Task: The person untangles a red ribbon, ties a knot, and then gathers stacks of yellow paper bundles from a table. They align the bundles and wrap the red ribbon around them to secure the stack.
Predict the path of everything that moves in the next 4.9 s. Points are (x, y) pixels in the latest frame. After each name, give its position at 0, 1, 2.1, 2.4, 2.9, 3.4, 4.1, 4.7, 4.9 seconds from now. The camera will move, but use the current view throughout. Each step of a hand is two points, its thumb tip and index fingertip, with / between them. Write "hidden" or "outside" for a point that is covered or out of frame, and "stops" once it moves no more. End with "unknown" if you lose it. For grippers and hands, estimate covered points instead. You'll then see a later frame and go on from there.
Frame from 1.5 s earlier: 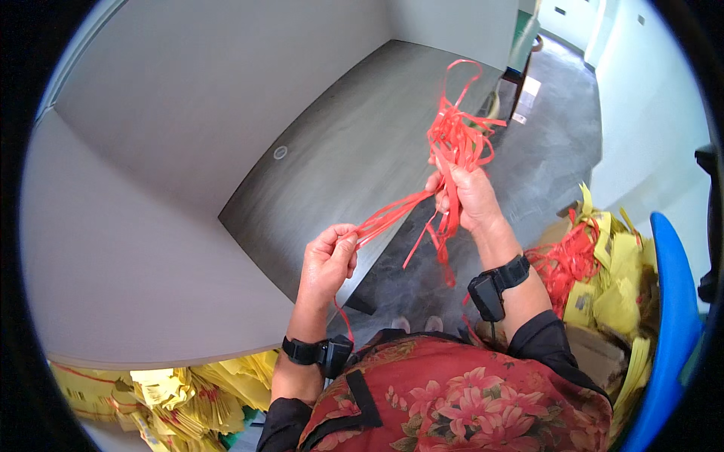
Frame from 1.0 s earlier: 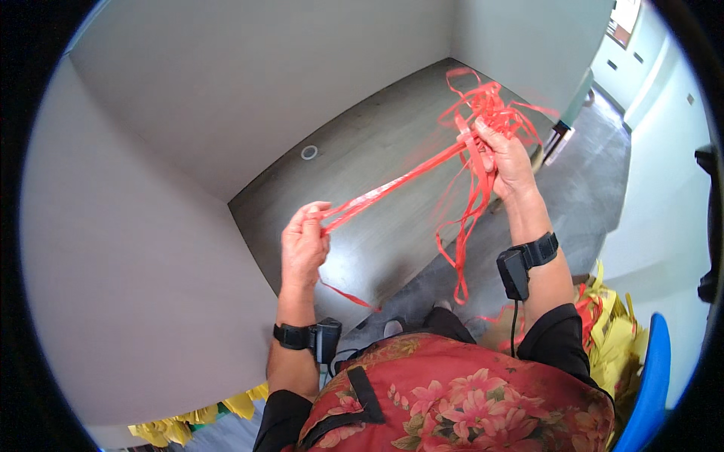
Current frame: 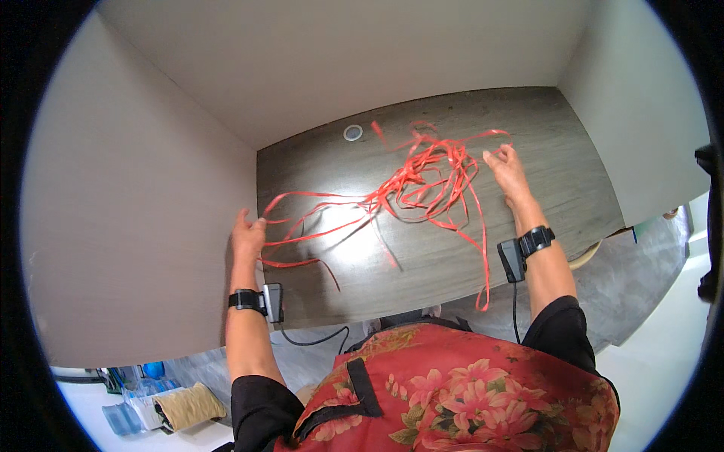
red plastic ribbon: (421, 179) (418, 178) (248, 212) (284, 211) (370, 202) (372, 202) (348, 192) (449, 195) (455, 189)
left hand: (259, 219)/(249, 209) (400, 233)/(401, 231) (201, 153)/(197, 151) (282, 183)/(276, 167) (372, 206)/(370, 174) (368, 208)/(375, 179) (271, 205)/(270, 177) (449, 192)/(452, 188) (450, 192)/(452, 190)
right hand: (484, 154)/(501, 146) (420, 234)/(423, 229) (594, 171)/(588, 171) (570, 180)/(582, 176) (384, 217)/(384, 211) (392, 207)/(393, 211) (482, 172)/(479, 175) (468, 185)/(460, 182) (467, 192)/(458, 187)

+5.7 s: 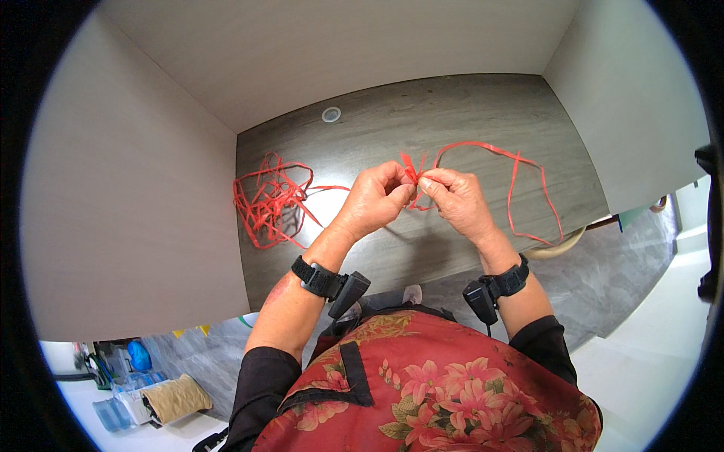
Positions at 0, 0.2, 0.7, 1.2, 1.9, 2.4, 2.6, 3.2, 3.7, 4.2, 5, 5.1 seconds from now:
red plastic ribbon: (414, 177) (410, 180) (409, 196) (403, 199) (392, 189) (383, 203) (389, 207) (399, 200) (390, 193) (393, 194) (392, 188) (395, 183)
left hand: (414, 187)/(412, 184) (409, 184)/(411, 172) (405, 179)/(410, 176) (403, 178)/(399, 187) (383, 164)/(379, 181) (383, 175)/(376, 186) (397, 176)/(387, 189) (389, 193)/(376, 216) (371, 183)/(371, 208) (365, 170)/(371, 193) (367, 162)/(380, 180) (376, 171)/(384, 183)
right hand: (420, 182)/(416, 183) (419, 184)/(414, 183) (419, 197)/(416, 194) (408, 200)/(400, 206) (412, 188)/(404, 211) (416, 198)/(414, 182) (395, 199)/(389, 196) (422, 171)/(411, 184) (413, 183)/(406, 199) (423, 172)/(421, 187) (397, 196)/(390, 199) (400, 193)/(394, 199)

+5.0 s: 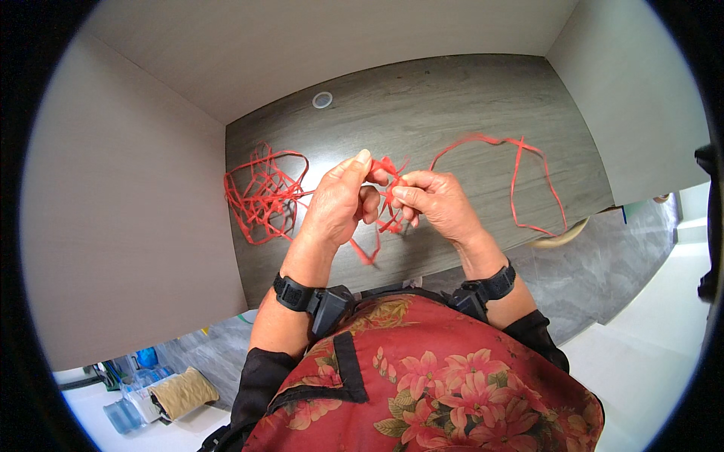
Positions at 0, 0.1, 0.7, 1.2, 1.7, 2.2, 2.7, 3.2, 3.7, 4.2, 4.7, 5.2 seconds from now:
red plastic ribbon: (390, 181) (394, 175) (400, 175) (394, 175) (387, 201) (390, 186) (396, 195) (400, 180) (391, 207) (373, 196) (387, 192) (395, 194)
left hand: (364, 154)/(378, 173) (373, 163)/(382, 175) (395, 189)/(392, 198) (361, 162)/(369, 180) (329, 126)/(328, 159) (354, 168)/(343, 149) (394, 190)/(399, 197) (342, 175)/(352, 204) (324, 152)/(325, 194) (321, 148)/(321, 186) (358, 159)/(356, 192) (373, 173)/(377, 186)
right hand: (396, 189)/(389, 192) (400, 186)/(393, 191) (409, 182)/(397, 184) (415, 177)/(406, 190) (411, 195)/(407, 214) (416, 186)/(403, 191) (413, 189)/(406, 198) (454, 160)/(453, 179) (455, 170)/(467, 197) (437, 196)/(439, 200) (392, 196)/(388, 194) (409, 189)/(405, 186)

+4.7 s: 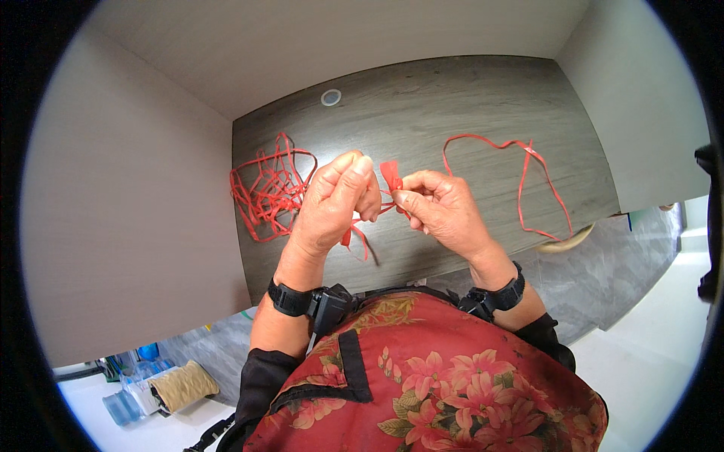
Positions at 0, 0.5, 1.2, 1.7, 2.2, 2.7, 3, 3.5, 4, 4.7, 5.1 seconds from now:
red plastic ribbon: (391, 192) (400, 194) (401, 203) (402, 205) (397, 213) (397, 222) (404, 215) (410, 221) (410, 225) stops
left hand: (363, 159)/(360, 192) (378, 172)/(381, 186) (379, 179)/(384, 194) (382, 192)/(384, 204) (380, 201)/(381, 212) (376, 200)/(378, 210) (389, 217)/(397, 215) (403, 229)/(413, 211) (394, 211)/(402, 213) (381, 200)/(385, 211) (397, 209)/(406, 205)
right hand: (397, 196)/(392, 194) (414, 190)/(410, 187) (412, 211)/(409, 204) (431, 192)/(413, 206) (410, 227)/(415, 230) (414, 239)/(418, 241) (423, 228)/(420, 215) (419, 231)/(416, 221) (430, 220)/(415, 224) (426, 222)/(421, 230) (416, 222)/(410, 226)

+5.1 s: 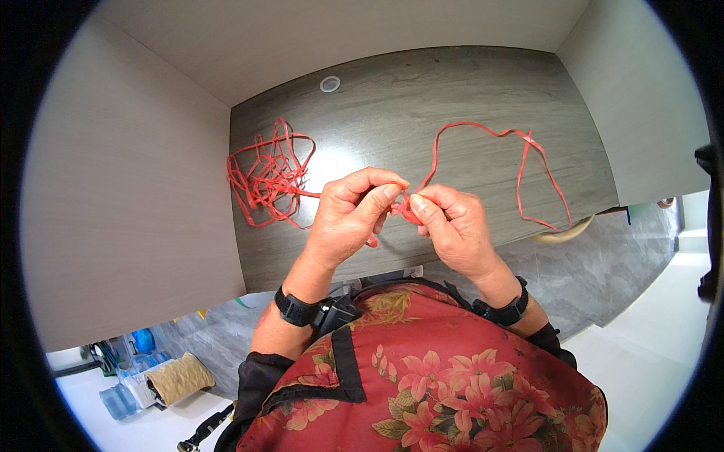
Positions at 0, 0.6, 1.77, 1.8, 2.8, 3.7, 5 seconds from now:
red plastic ribbon: (404, 206) (410, 192) (410, 202) (411, 202) (414, 204) (419, 204) (326, 202)
left hand: (394, 188)/(404, 185) (394, 195)/(395, 193) (399, 214)/(403, 207) (399, 215)/(401, 210) (402, 215)/(406, 214) (413, 212)/(414, 210) (436, 245)/(433, 243)
right hand: (414, 202)/(407, 206) (426, 187)/(417, 193) (416, 208)/(410, 211) (416, 209)/(410, 212) (422, 208)/(410, 211) (427, 210)/(423, 211) (485, 207)/(478, 201)

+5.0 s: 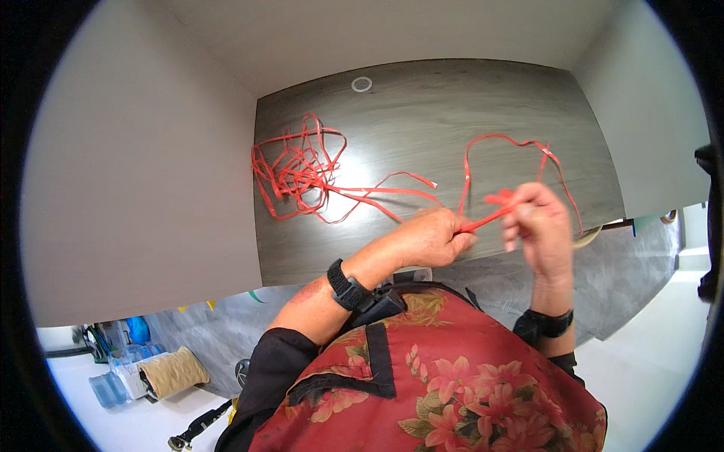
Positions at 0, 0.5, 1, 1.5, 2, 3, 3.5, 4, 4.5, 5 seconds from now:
red plastic ribbon: (362, 194) (308, 120) (214, 88) (392, 153) (359, 111) (371, 153) (409, 142) (414, 144) (404, 158) (416, 152)
left hand: (466, 244)/(463, 242) (280, 41)/(283, 38) (150, 30)/(161, 13) (363, 143)/(367, 132) (234, 156)/(235, 149) (218, 188)/(210, 163) (347, 163)/(353, 138) (346, 162)/(345, 157) (292, 176)/(291, 159) (327, 173)/(324, 171)
right hand: (521, 206)/(514, 200) (625, 201)/(620, 188) (584, 179)/(583, 175) (391, 165)/(384, 146) (565, 99)/(558, 106) (598, 138)/(595, 139) (588, 123)/(581, 125) (603, 138)/(597, 140) (607, 129)/(601, 131) (614, 133)/(608, 135)

